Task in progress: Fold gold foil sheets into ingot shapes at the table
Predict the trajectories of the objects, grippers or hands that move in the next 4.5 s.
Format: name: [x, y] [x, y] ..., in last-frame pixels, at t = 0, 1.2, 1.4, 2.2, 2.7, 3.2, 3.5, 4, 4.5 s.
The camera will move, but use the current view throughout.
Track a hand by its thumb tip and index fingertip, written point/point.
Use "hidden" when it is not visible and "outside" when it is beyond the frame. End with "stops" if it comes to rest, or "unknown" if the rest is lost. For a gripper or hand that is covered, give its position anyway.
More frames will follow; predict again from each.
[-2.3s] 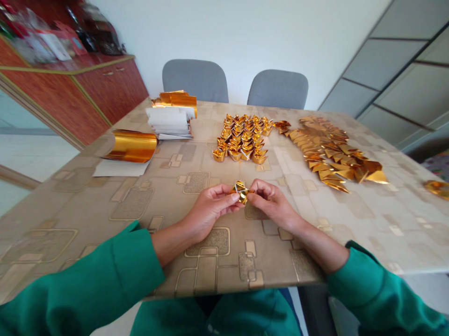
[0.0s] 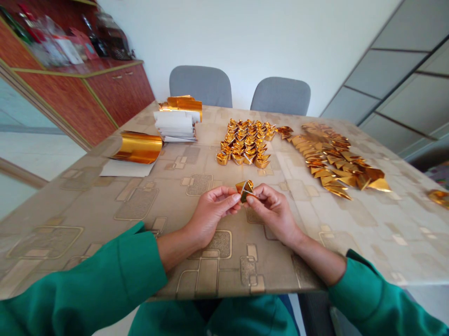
folded gold foil ingot: [245, 189] [253, 212] [250, 216] [251, 207] [244, 207] [246, 207] [252, 206] [247, 207] [248, 208]
left hand: [245, 197]/[238, 196] [249, 213]/[246, 215] [247, 216]/[247, 215] [245, 207]/[238, 205] [244, 203]/[241, 200] [243, 205]/[240, 201] [246, 206]/[242, 202] stops
right hand: [247, 198]/[250, 204] [257, 207]/[259, 216] [259, 208]/[257, 216] [255, 202]/[264, 211] [252, 198]/[253, 206] [253, 200]/[256, 208] [254, 198]/[260, 208] [252, 202]/[256, 209] [251, 201]/[256, 209]

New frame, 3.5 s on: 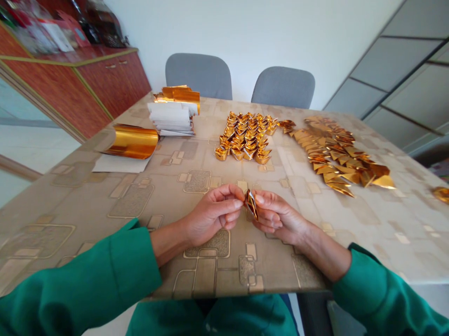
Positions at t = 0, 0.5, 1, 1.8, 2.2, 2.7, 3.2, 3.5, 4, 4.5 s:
folded gold foil ingot: [251, 204] [246, 206] [247, 206] [240, 205] [241, 205] [240, 206] [247, 197] stops
right hand: [254, 197]/[260, 207] [252, 200]/[256, 208] [250, 200]/[256, 207] [247, 201]/[249, 209] [247, 200]/[251, 211] [245, 201]/[248, 211] [251, 194]/[247, 201] [248, 199]/[247, 196] [245, 198]/[248, 200] [249, 201]/[248, 193]

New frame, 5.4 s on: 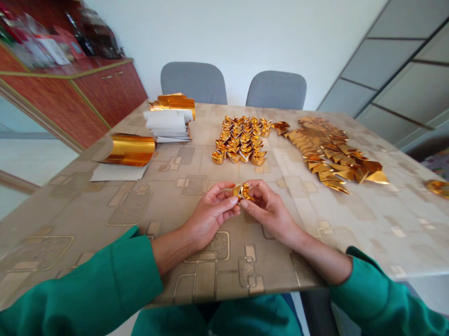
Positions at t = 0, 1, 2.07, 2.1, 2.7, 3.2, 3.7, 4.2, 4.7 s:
folded gold foil ingot: [242, 191] [245, 201] [281, 151] [279, 149] [268, 132] [264, 129] stops
gold foil sheet with white back: [130, 150] [130, 150] [130, 150] [130, 150] [130, 150] [130, 150] [130, 150] [128, 150] [156, 166]
left hand: [240, 199]/[234, 188] [249, 211]/[239, 200] [239, 207]/[240, 201] [239, 208]/[240, 201] [238, 208]/[242, 204] [219, 193]/[229, 195] unknown
right hand: [241, 202]/[243, 192] [250, 201]/[246, 202] [281, 153]/[279, 150] [280, 151]/[277, 148] [268, 138]/[270, 130] [279, 152]/[279, 151] [248, 186]/[248, 185] [243, 193]/[243, 192] [245, 193]/[244, 190]

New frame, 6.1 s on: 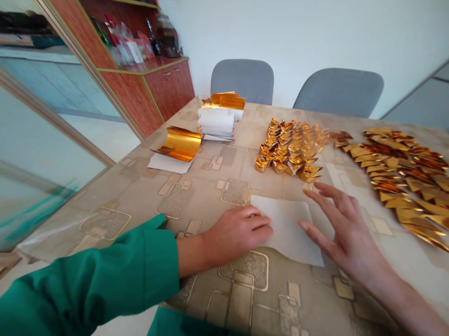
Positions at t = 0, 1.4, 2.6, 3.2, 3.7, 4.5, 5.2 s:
gold foil sheet with white back: [288, 229] [278, 218] [282, 217] [281, 221] [281, 221] [281, 220] [285, 225]
left hand: [266, 236]/[269, 233] [274, 266]/[284, 230] [273, 268]/[283, 234] [250, 259]/[268, 231] [236, 244]/[253, 228] [252, 231]/[256, 227] [260, 235]/[260, 229]
right hand: [301, 226]/[299, 196] [293, 217]/[295, 222] [290, 240]/[283, 230] [299, 258]/[292, 240] [316, 258]/[307, 244] [317, 254]/[312, 246] [276, 238]/[275, 242]

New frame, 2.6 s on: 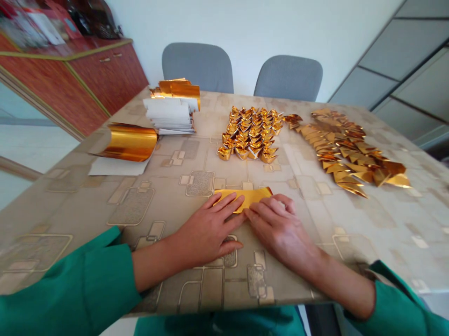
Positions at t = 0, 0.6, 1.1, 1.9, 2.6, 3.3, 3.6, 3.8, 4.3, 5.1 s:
left hand: [242, 246]/[248, 213] [220, 244]/[235, 215] [206, 234]/[220, 215] [219, 217]/[223, 214] [226, 220]/[227, 214] [222, 204]/[217, 205] [222, 203]/[215, 204] [222, 203]/[215, 203] [231, 219]/[233, 215] [225, 228]/[242, 218]
right hand: [252, 217]/[246, 210] [262, 230]/[256, 217] [275, 226]/[268, 217] [276, 223]/[272, 217] [241, 218]/[241, 223] [242, 211]/[248, 220] [244, 210]/[246, 218] [244, 210]/[246, 217] [243, 209]/[248, 219] [247, 216]/[239, 205]

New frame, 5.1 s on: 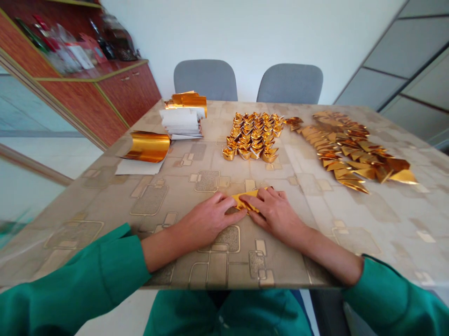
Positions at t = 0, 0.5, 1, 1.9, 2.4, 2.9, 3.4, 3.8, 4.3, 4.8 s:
gold foil sheet with white back: [246, 200] [244, 200] [242, 199] [246, 200] [248, 206] [247, 204] [240, 206] [239, 202] [237, 198] [236, 198]
left hand: [229, 220]/[245, 211] [226, 221]/[240, 210] [232, 233]/[238, 209] [239, 247]/[246, 213] [236, 205]/[235, 204] [234, 196]/[235, 196] [234, 194]/[242, 196] [231, 207]/[232, 207] [225, 219]/[219, 220] [223, 218]/[218, 221]
right hand: [249, 210]/[242, 200] [249, 210]/[240, 197] [251, 208]/[242, 193] [256, 201]/[248, 193] [260, 208]/[252, 198] [260, 209]/[253, 209] [249, 219]/[242, 215] [245, 212]/[242, 213] [239, 206]/[244, 211] [240, 207]/[245, 209]

